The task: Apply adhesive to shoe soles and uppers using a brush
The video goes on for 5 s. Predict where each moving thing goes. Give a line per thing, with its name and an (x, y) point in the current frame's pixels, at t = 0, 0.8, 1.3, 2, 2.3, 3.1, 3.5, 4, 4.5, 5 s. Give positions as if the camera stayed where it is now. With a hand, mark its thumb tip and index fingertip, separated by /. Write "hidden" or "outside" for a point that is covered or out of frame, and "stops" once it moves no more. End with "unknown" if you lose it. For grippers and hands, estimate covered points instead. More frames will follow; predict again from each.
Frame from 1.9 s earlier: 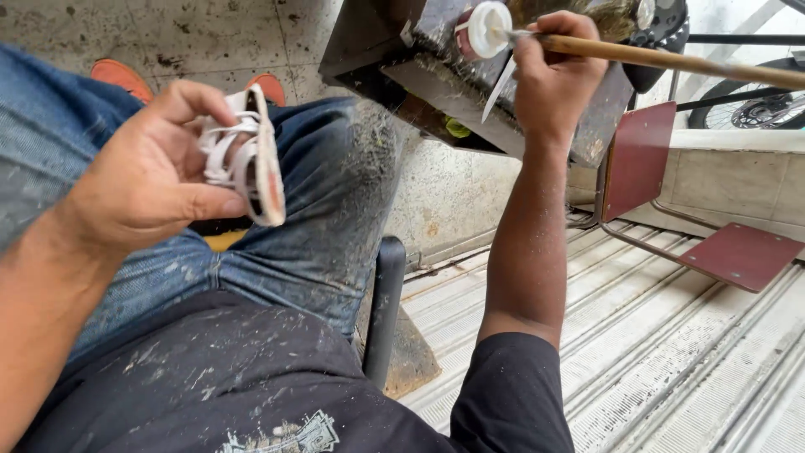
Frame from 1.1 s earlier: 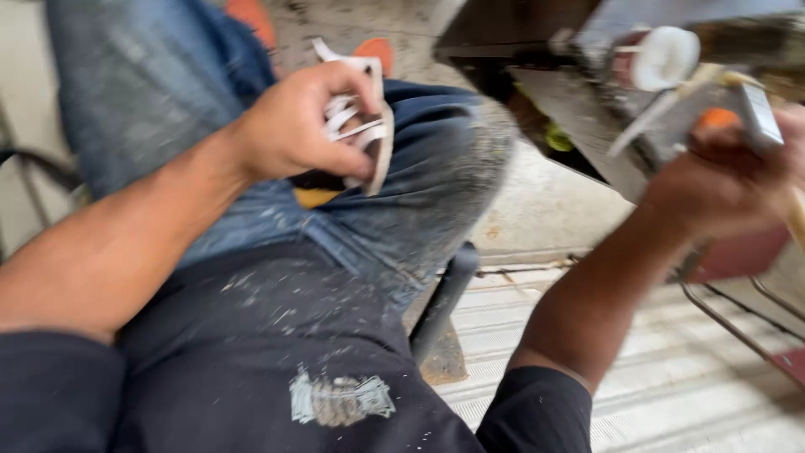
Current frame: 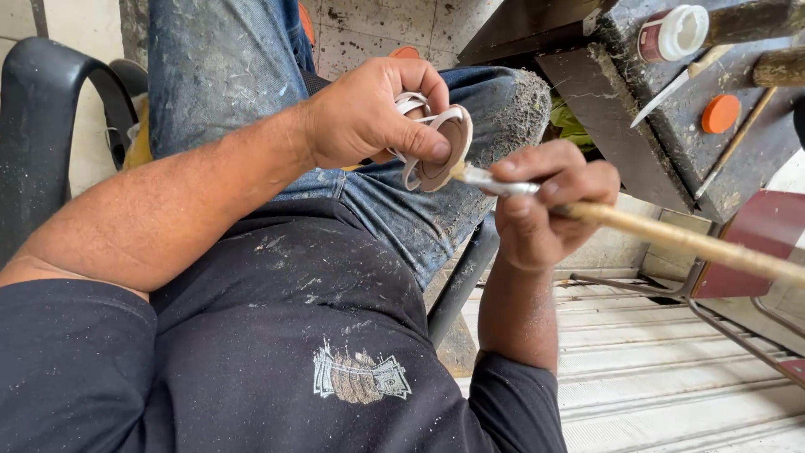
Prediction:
white strappy sandal: (434, 138) (436, 127) (435, 135) (442, 141) (444, 115) (449, 152) (446, 157) (435, 150) (436, 148) (444, 138)
long wooden-handled brush: (642, 228) (632, 146) (629, 233) (658, 194) (643, 181) (663, 205) (621, 180) (578, 222) (586, 303) (638, 285)
left hand: (450, 150)/(439, 116) (430, 193)/(442, 156) (447, 142)/(435, 112) (455, 136)/(439, 122) (434, 183)/(442, 156) (390, 216)/(417, 219) (392, 209)/(421, 215) (412, 190)/(432, 189) (455, 135)/(440, 126) (457, 122)/(441, 120)
right hand: (521, 194)/(549, 196) (534, 149)/(553, 139) (497, 199)/(538, 196) (542, 164)/(576, 169) (526, 170)/(549, 163) (538, 156)/(576, 158) (511, 175)/(551, 165) (478, 232)/(520, 218) (471, 221)/(509, 232) (496, 184)/(524, 203)

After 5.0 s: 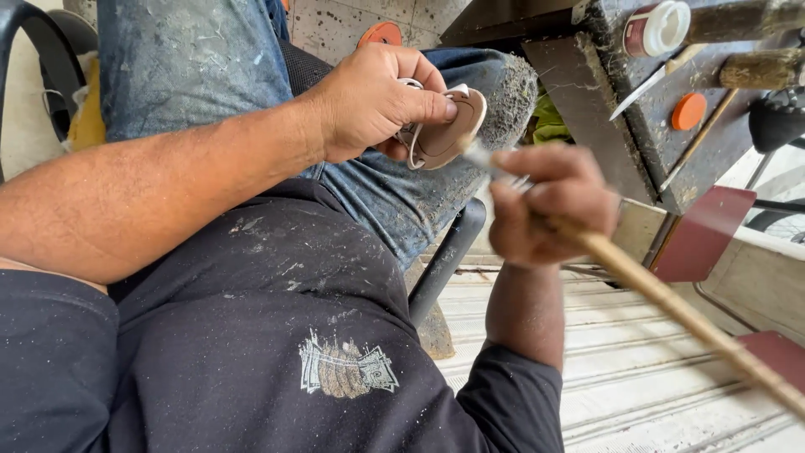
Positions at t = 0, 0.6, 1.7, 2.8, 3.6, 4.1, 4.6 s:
white strappy sandal: (443, 123) (444, 112) (481, 75) (437, 179) (428, 149) (419, 170) (442, 189)
long wooden-handled brush: (642, 283) outside (797, 139) (710, 199) (581, 259) (644, 220) (692, 157)
left hand: (458, 108)/(441, 104) (430, 81)/(452, 82) (481, 1)/(461, 36) (525, 109)/(454, 125) (494, 57)/(465, 88) (496, 83)/(442, 100) (504, 144)/(442, 149)
right hand: (504, 177)/(530, 197) (762, 95)/(779, 95) (771, 55)/(750, 79) (594, 152)/(612, 150) (450, 220)/(470, 225) (547, 151)/(571, 154) (585, 146)/(608, 141)

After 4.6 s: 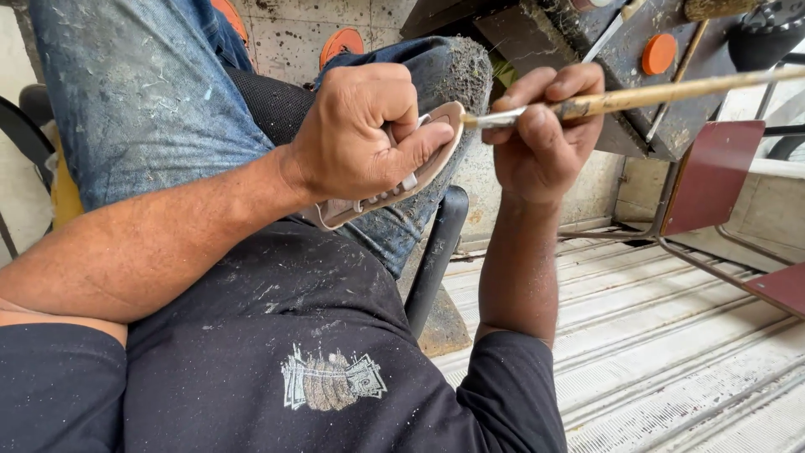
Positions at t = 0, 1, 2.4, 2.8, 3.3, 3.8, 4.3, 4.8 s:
white strappy sandal: (396, 182) (362, 175) (342, 192) (343, 182) (338, 183) (335, 185) (337, 178) (402, 86)
long wooden-handled brush: (642, 97) (496, 164) (466, 244) (468, 260) (472, 204) (452, 197) (473, 246) (644, 255)
left hand: (448, 125)/(386, 142) (398, 91)/(369, 117) (362, 121)/(353, 138) (363, 114)/(356, 127) (360, 112)/(341, 132) (357, 100)/(332, 125) (347, 99)/(334, 124) (364, 84)/(345, 83)
right hand: (530, 109)/(555, 98) (399, 180)/(436, 168) (350, 230)/(376, 230) (338, 255)/(362, 251) (360, 193)/(391, 187) (352, 221)/(379, 209) (349, 236)/(367, 237) (560, 164)/(585, 176)

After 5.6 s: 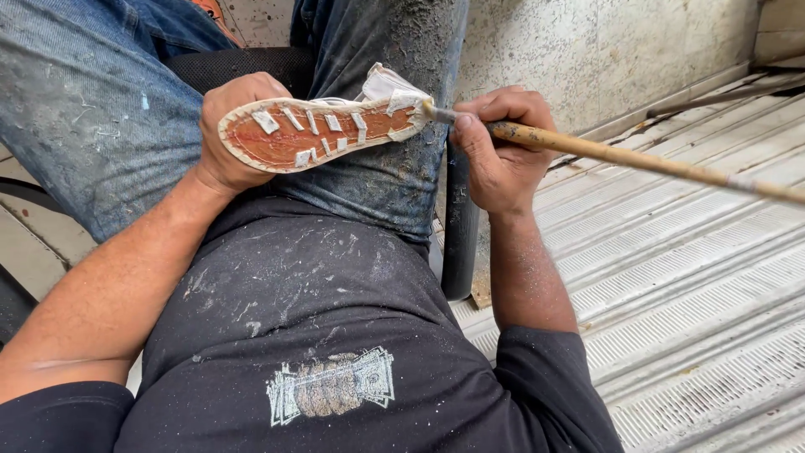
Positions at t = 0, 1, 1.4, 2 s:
long wooden-handled brush: (616, 155) (582, 61) (607, 69) (611, 205)
left hand: (307, 124)/(287, 120) (310, 133)/(289, 140) (303, 122)/(284, 134) (311, 123)/(291, 113)
right hand: (465, 112)/(488, 119) (426, 95)/(462, 72) (450, 95)/(484, 82) (454, 135)/(484, 144)

